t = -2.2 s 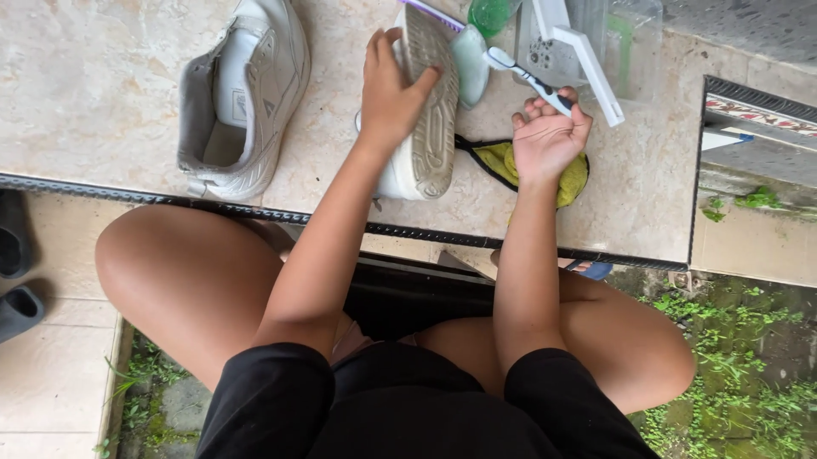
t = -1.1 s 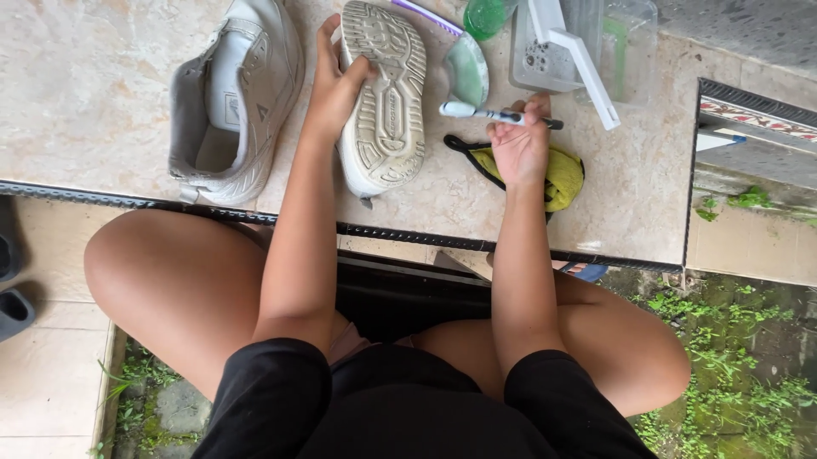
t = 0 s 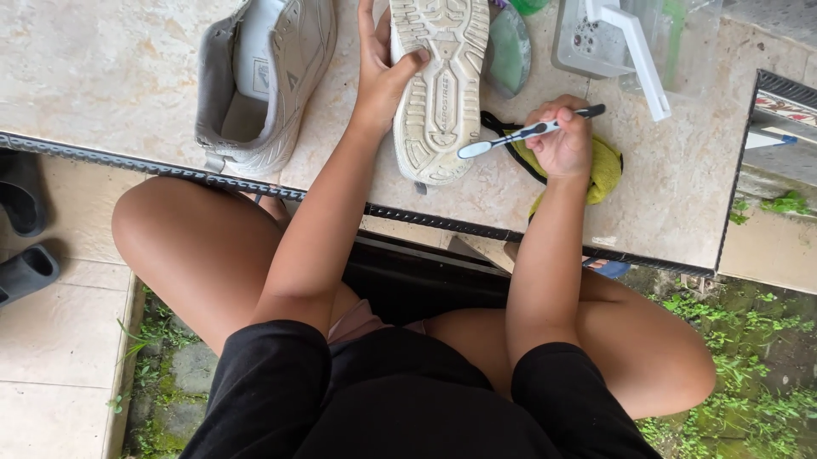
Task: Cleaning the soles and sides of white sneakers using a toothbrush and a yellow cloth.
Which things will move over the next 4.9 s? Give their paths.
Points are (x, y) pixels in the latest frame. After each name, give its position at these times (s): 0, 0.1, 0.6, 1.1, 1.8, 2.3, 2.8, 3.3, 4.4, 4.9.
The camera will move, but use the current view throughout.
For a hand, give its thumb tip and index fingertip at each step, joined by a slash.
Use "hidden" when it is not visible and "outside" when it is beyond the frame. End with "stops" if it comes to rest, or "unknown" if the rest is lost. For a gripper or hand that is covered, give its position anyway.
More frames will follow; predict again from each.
dark blue and white toothbrush: (531, 131) (519, 137) (520, 130) (516, 135) (566, 71) (566, 79) (561, 82) (560, 75) (521, 133) (522, 128)
right hand: (558, 110)/(548, 119) (540, 120)/(531, 128) (544, 112)/(533, 121) (533, 114)/(529, 124) (586, 72)/(575, 67) (584, 81)/(573, 75) (580, 86)/(570, 78) (575, 78)/(566, 74) (527, 132)/(527, 127) (532, 128)/(534, 121)

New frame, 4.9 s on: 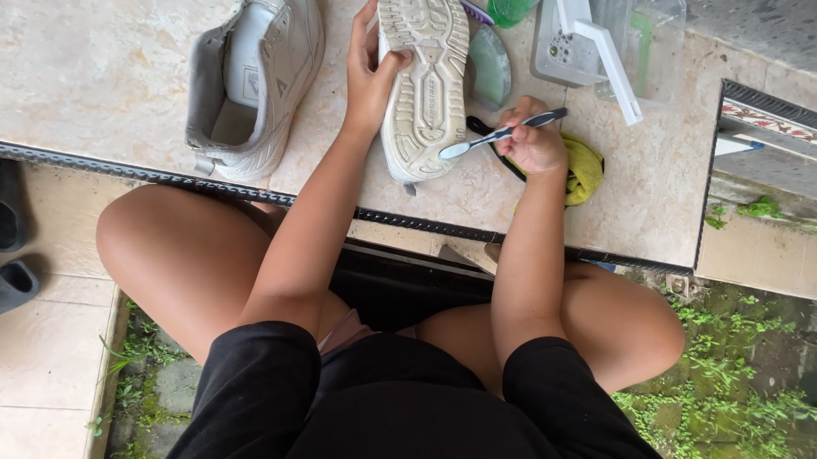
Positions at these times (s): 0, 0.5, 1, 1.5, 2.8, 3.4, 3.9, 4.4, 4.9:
dark blue and white toothbrush: (504, 133) (513, 131) (488, 138) (502, 135) (505, 135) (510, 115) (561, 93) (560, 93) (542, 91)
left hand: (403, 54)/outside (409, 56)/outside (410, 57)/(387, 3) (412, 55)/(391, 2) (413, 56)/(386, 2) (411, 53)/outside (405, 56)/(394, 33) (400, 54)/(389, 19) (399, 53)/(388, 18)
right hand: (514, 132)/(515, 127) (521, 127)/(525, 127) (493, 136)/(497, 132) (509, 132)/(514, 130) (512, 131)/(515, 129) (519, 111)/(521, 107) (584, 99)/(580, 96) (572, 91)/(570, 95) (550, 85)/(546, 86)

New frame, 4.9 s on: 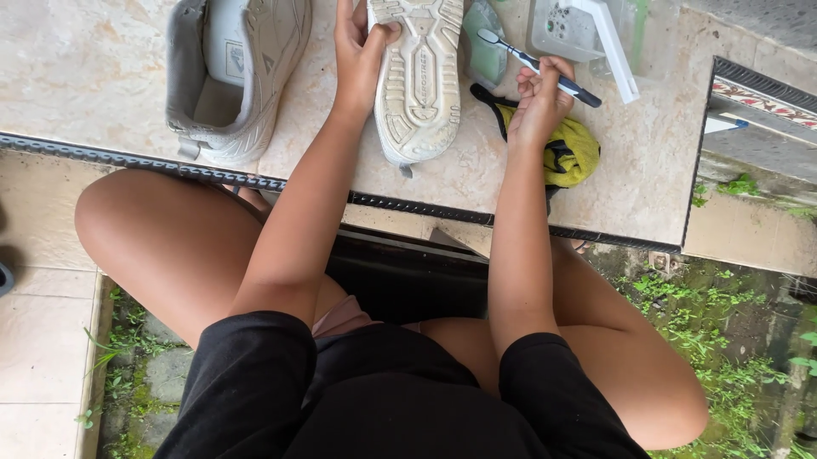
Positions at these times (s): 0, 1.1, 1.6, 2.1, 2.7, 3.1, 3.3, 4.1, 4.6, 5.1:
dark blue and white toothbrush: (539, 68) (511, 106) (511, 104) (516, 101) (523, 84) (516, 91) (519, 94) (539, 70) (514, 96) (513, 84)
right hand: (546, 61)/(543, 63) (527, 92)/(519, 96) (531, 89)/(518, 95) (536, 86)/(526, 90) (549, 75)/(538, 79) (538, 80)/(528, 85) (540, 77)/(532, 87) (568, 72)/(556, 60) (538, 79)/(530, 87) (539, 70)/(527, 77)

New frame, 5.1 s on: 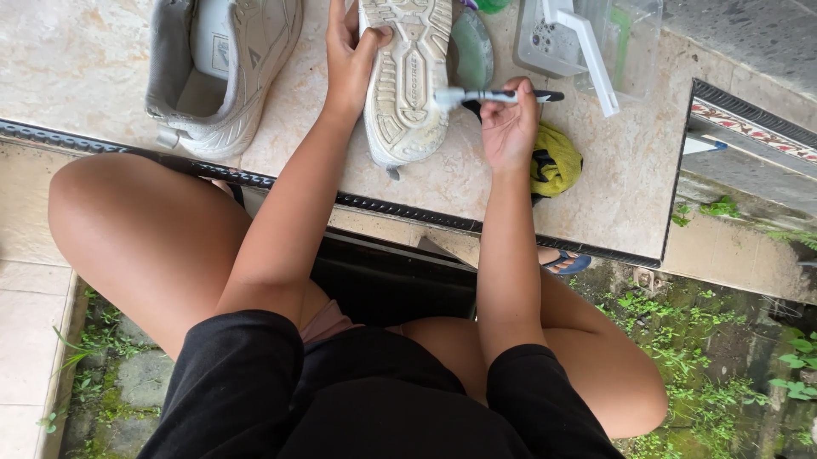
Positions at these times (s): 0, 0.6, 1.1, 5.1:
white sneaker: (406, 61) (405, 58) (408, 61) (410, 78)
dark blue and white toothbrush: (499, 96) (503, 88) (507, 85) (535, 76)
left hand: (385, 30)/outside (386, 29)/outside (388, 31)/outside (379, 21)/(382, 15)
right hand: (524, 83)/(512, 89) (534, 74)/(514, 83) (539, 69)/(519, 78) (540, 77)/(543, 78)

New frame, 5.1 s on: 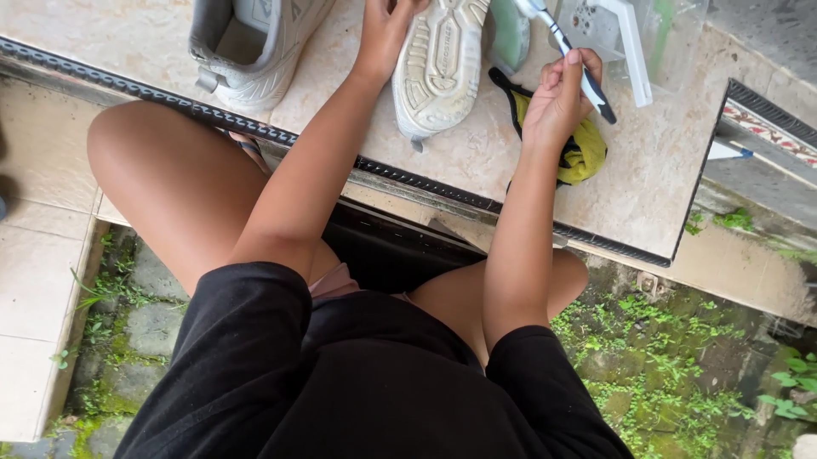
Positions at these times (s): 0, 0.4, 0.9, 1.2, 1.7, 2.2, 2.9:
dark blue and white toothbrush: (568, 54) (508, 68) (495, 99) (498, 92) (504, 86) (497, 83) (492, 97)
left hand: outside outside (425, 1)/outside (428, 1)/outside stops
right hand: (573, 55)/(575, 57) (527, 62)/(519, 65) (501, 95)/(511, 100) (507, 84)/(514, 95) (514, 74)/(523, 82) (496, 73)/(507, 85) (493, 91)/(504, 98)

